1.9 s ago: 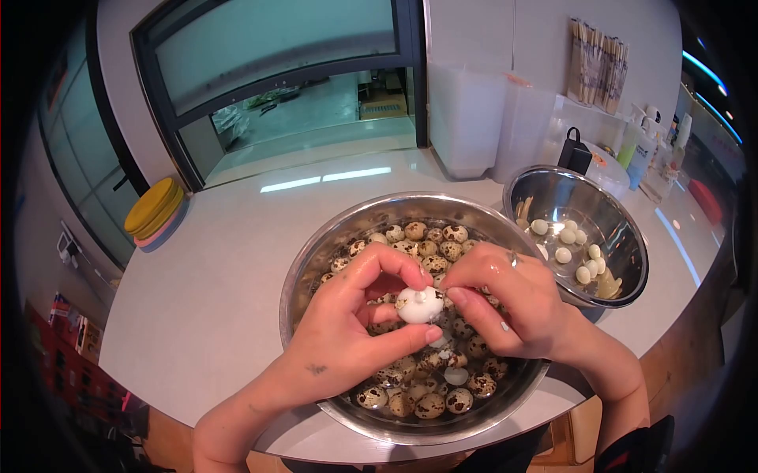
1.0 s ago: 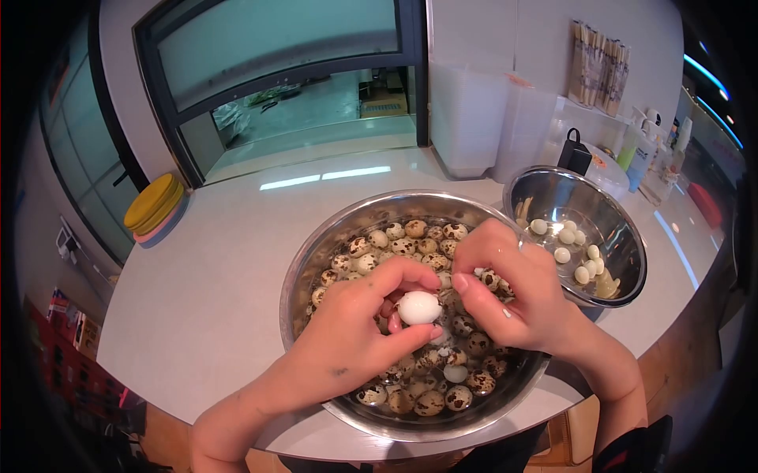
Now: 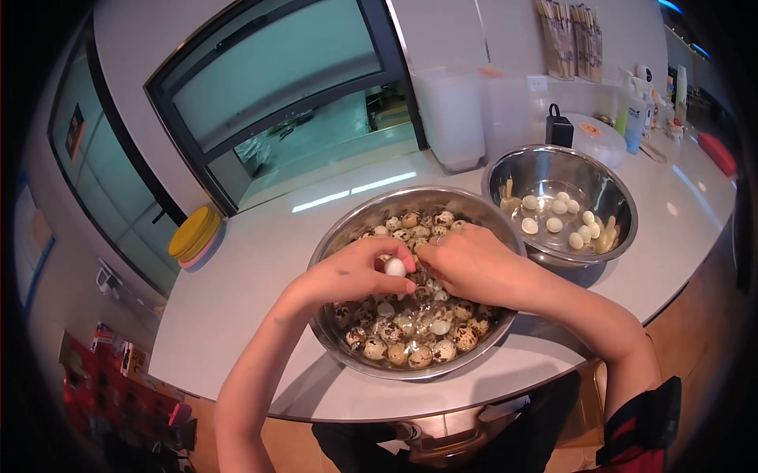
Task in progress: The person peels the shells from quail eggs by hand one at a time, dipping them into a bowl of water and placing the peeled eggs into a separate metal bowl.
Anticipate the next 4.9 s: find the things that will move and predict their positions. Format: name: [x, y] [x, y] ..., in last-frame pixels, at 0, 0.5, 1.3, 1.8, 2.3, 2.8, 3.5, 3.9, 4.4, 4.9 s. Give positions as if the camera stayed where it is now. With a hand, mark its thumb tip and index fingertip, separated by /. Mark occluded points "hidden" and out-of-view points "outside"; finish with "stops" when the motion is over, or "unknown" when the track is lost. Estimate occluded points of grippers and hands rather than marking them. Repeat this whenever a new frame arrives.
quail egg: [394, 268] [392, 241] [386, 251] [385, 251] [386, 251] [385, 252] [386, 252] [388, 254] [403, 293] [416, 310]
left hand: [410, 282]/[409, 272] [388, 233]/[396, 220] [387, 261]/[389, 234] [382, 257]/[387, 231] [390, 262]/[389, 234] unknown
right hand: [445, 273]/[435, 265] [411, 258]/[412, 231] [412, 264]/[408, 253] [412, 264]/[411, 251] [407, 266]/[410, 245] [411, 261]/[406, 244] [414, 259]/[409, 243] [416, 255]/[411, 240] [419, 252]/[425, 248] [447, 290]/[452, 282]

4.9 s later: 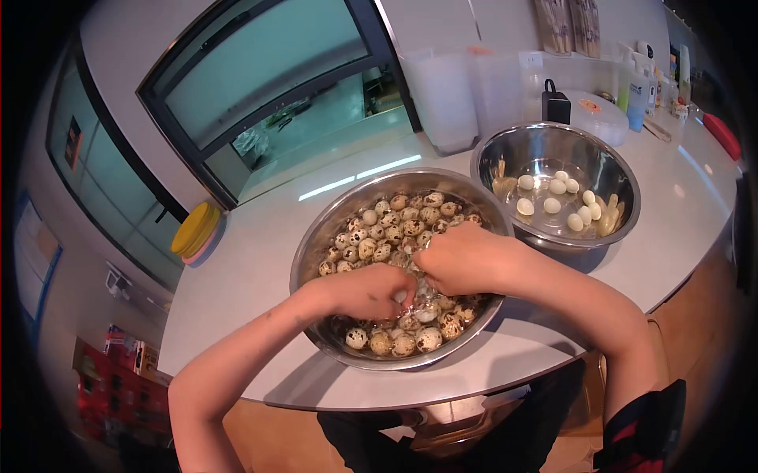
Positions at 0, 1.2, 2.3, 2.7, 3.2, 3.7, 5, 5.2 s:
quail egg: hidden hidden [375, 250] [370, 244] [373, 248] [378, 245] [367, 237] [370, 237]
left hand: [398, 303]/[402, 297] [396, 251]/[399, 260] [373, 256]/[377, 220] [369, 255]/[385, 238] [373, 257]/[389, 237] [377, 266]/[388, 232] [366, 254]/[378, 223] [372, 254]/[378, 221]
right hand: [434, 276]/[440, 268] [423, 260]/[430, 256] [387, 269]/[374, 242] [384, 259]/[371, 235] [388, 245]/[381, 236] [398, 223]/[393, 210] [388, 245]/[376, 227] [384, 244]/[374, 224]

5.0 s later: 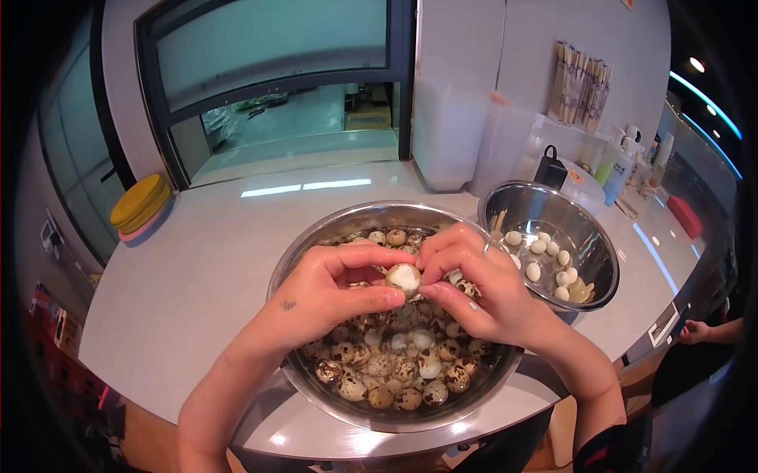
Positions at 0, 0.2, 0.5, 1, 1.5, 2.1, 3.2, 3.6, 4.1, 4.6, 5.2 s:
quail egg: [404, 280] [408, 282] [407, 286] [411, 287] [412, 283] [403, 277] [388, 259] [407, 281] [418, 299] [411, 286] [401, 280]
left hand: [405, 303]/[414, 265] [408, 302]/[414, 263] [410, 307]/[409, 274] [411, 308]/[411, 277] [414, 301]/[409, 273] [409, 300]/[408, 253] [397, 281]/[389, 241] [413, 304]/[407, 256] [424, 321]/[410, 284] [416, 309]/[416, 257] [407, 298]/[406, 254]
right hand: [426, 294]/[425, 272] [426, 293]/[425, 269] [428, 290]/[428, 275] [433, 281]/[434, 271] [434, 277]/[437, 266] [427, 289]/[426, 271] [421, 300]/[425, 286] [421, 298]/[428, 264] [432, 288]/[438, 278] [435, 285]/[441, 276] [455, 250]/[462, 244]

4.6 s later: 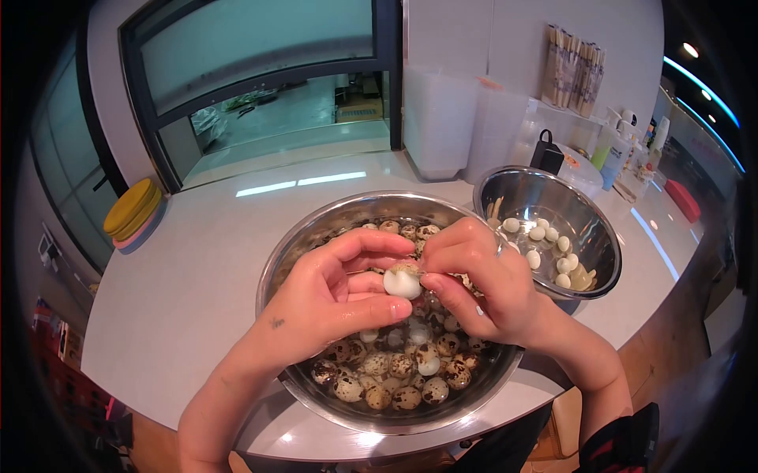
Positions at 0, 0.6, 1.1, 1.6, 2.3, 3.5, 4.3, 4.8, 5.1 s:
quail egg: [403, 281] [392, 275] [388, 281] [401, 281] [406, 293] [403, 290] [392, 276] [388, 276] [389, 295]
left hand: [409, 306]/[407, 249] [399, 295]/[397, 246] [391, 305]/[399, 259] [396, 295]/[396, 246] [407, 313]/[404, 255] [413, 309]/[411, 264] [405, 305]/[411, 257] [402, 300]/[417, 248] [393, 294]/[420, 263]
right hand: [429, 278]/[434, 269] [448, 240]/[456, 233] [462, 221]/[467, 216] [430, 285]/[420, 261] [425, 284]/[427, 273] [444, 247]/[452, 238] [475, 227]/[479, 224] [447, 260]/[449, 232] [416, 310]/[407, 281]

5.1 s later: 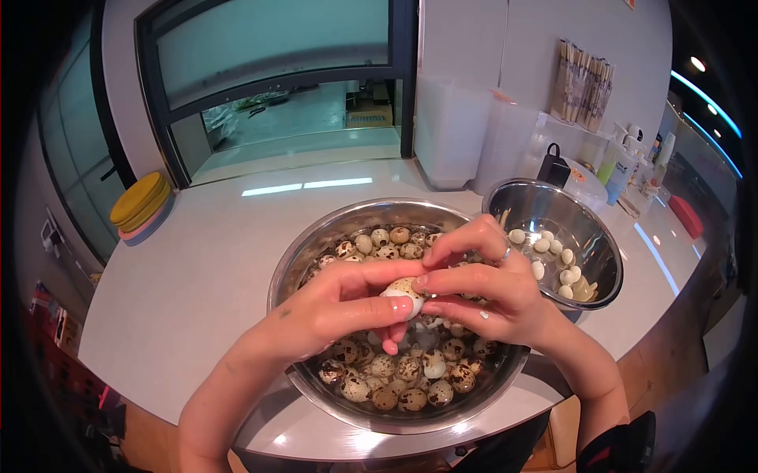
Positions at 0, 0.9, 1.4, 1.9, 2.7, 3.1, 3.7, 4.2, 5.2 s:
quail egg: [404, 297] [412, 283] [396, 270] [409, 310] [420, 310] [505, 208] hidden hidden hidden
left hand: [409, 296]/[433, 268] [417, 307]/[421, 258] [403, 279]/[414, 253] [422, 322]/[423, 322] [439, 339]/[431, 326] [524, 234]/[516, 230] [511, 256]/[502, 253] [368, 332]/[369, 313] [408, 299]/[410, 301]
right hand: [429, 312]/[423, 284] [452, 280]/[457, 264] [468, 259]/[472, 249] [448, 246]/[445, 238] [443, 253]/[437, 250] [430, 316]/[430, 309] [434, 312]/[433, 305] [465, 337]/[452, 320] [426, 312]/[419, 280]

